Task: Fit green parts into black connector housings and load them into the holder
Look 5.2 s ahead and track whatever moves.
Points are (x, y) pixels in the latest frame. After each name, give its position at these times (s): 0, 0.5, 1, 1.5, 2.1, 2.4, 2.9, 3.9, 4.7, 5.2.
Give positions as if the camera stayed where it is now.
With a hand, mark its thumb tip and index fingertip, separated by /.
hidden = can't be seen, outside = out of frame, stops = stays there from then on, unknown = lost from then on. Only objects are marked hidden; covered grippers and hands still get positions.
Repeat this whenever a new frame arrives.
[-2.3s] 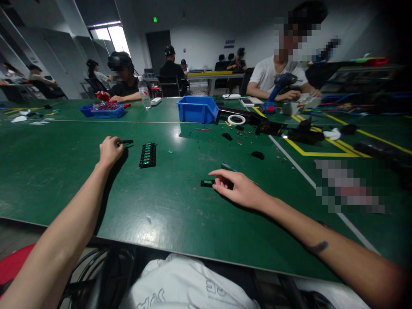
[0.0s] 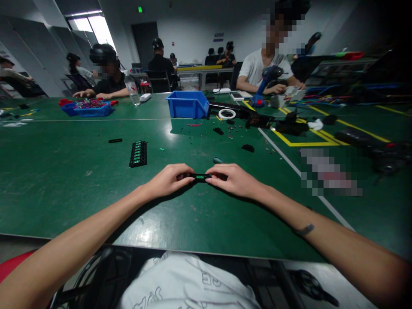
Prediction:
left hand: (194, 180)/(196, 177) (195, 181)/(196, 178) (195, 181)/(197, 178) (195, 182)/(197, 178) (195, 182)/(196, 179) (195, 182)/(196, 179) (195, 182)/(196, 179) (195, 183)/(196, 180) (185, 180)/(192, 183) (186, 181)/(194, 182)

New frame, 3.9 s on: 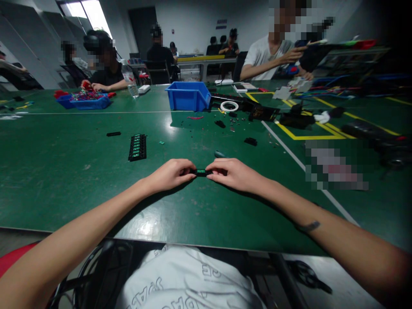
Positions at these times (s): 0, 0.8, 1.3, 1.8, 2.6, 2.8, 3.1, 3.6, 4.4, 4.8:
black connector housing with green insert: (201, 173) (202, 173) (202, 173) (201, 174) (201, 173) (201, 172) (195, 174) (132, 170) (135, 161) (136, 161)
black rectangular cover frame: (201, 172) (202, 171) (202, 172) (201, 172) (201, 171) (201, 170) (195, 173) (132, 168) (135, 159) (136, 159)
left hand: (196, 177)/(197, 174) (186, 174)/(193, 177) (187, 175)/(195, 176) (187, 176)/(196, 177) (192, 174)/(194, 169) (200, 177)/(200, 169) (193, 176)/(195, 173) (126, 174)/(130, 167) (134, 164)/(136, 158) (136, 163)/(137, 156)

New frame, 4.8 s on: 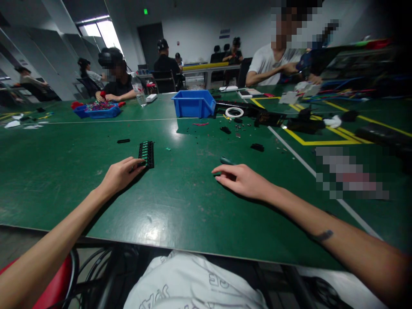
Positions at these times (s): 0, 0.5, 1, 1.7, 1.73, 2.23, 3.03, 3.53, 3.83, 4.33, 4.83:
black rectangular cover frame: (124, 141) (124, 141) (124, 141) (124, 141) (124, 141) (124, 141) (121, 146) (171, 150) (187, 170) (175, 170) (162, 166)
black connector housing: (257, 147) (257, 147) (257, 147) (257, 147) (257, 147) (257, 147) (257, 147) (258, 146) (233, 150) (208, 182) (208, 184)
left hand: (144, 169)/(145, 162) (144, 169)/(146, 163) (142, 170)/(143, 163) (141, 173)/(147, 168) (142, 173)/(147, 168) (144, 172)/(146, 163) (122, 148)/(117, 147) (169, 156)/(168, 151) (184, 174)/(189, 169) (178, 175)/(184, 170) (169, 167)/(166, 168)
right hand: (218, 179)/(212, 175) (218, 179)/(212, 175) (218, 179)/(212, 176) (218, 179)/(211, 176) (218, 179)/(211, 176) (218, 179)/(212, 176) (219, 179)/(212, 176) (256, 148)/(255, 143) (236, 154)/(231, 145) (213, 185)/(206, 180) (212, 189)/(211, 185)

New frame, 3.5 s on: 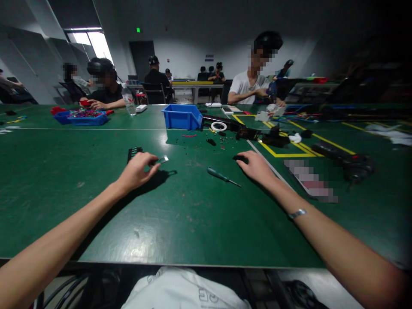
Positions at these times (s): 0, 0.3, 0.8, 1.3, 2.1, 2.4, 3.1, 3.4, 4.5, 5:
black rectangular cover frame: (161, 160) (177, 180) (165, 181) (152, 177) hidden hidden (148, 183) stops
black connector housing: (239, 158) (218, 161) (197, 192) (196, 193) (197, 192) (197, 193) (195, 192) (197, 193) (195, 195) (196, 197)
small green part: (158, 159) (158, 159) (158, 159) (158, 159) (158, 159) (164, 162) hidden hidden hidden (199, 190)
left hand: (159, 167)/(158, 162) (174, 184)/(179, 179) (168, 185)/(174, 180) (159, 177)/(156, 178) (159, 160)/(156, 162) (167, 164)/(164, 163) (195, 192)/(202, 185) (194, 189)/(201, 184) (195, 199)/(196, 193) (197, 197)/(201, 188)
right hand: (238, 159)/(237, 155) (221, 165)/(217, 157) (201, 195)/(194, 190) (200, 199)/(199, 195) (201, 198)/(198, 195) (200, 198)/(198, 195) (200, 194)/(197, 190) (203, 183)/(198, 186) (204, 207)/(209, 206) (202, 192)/(203, 193)

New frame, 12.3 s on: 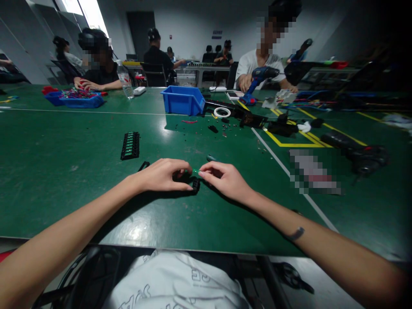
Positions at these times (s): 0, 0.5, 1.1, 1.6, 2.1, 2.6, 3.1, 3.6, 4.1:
small green part: (196, 173) (200, 175) (195, 180) (193, 183) stops
left hand: (192, 191)/(190, 179) (192, 193)/(199, 182) (196, 192)/(187, 184) (197, 192)/(187, 185) (197, 193)/(189, 185) (193, 192)/(190, 184) (190, 188)/(192, 185) (186, 186)/(189, 182) (183, 184)/(191, 188)
right hand: (200, 175)/(200, 175) (201, 172)/(202, 173) (198, 180)/(198, 181) (196, 184)/(195, 185) (197, 185)/(194, 186) (197, 186)/(194, 186) (196, 187)/(193, 187) (198, 187)/(195, 186) (199, 191)/(195, 190)

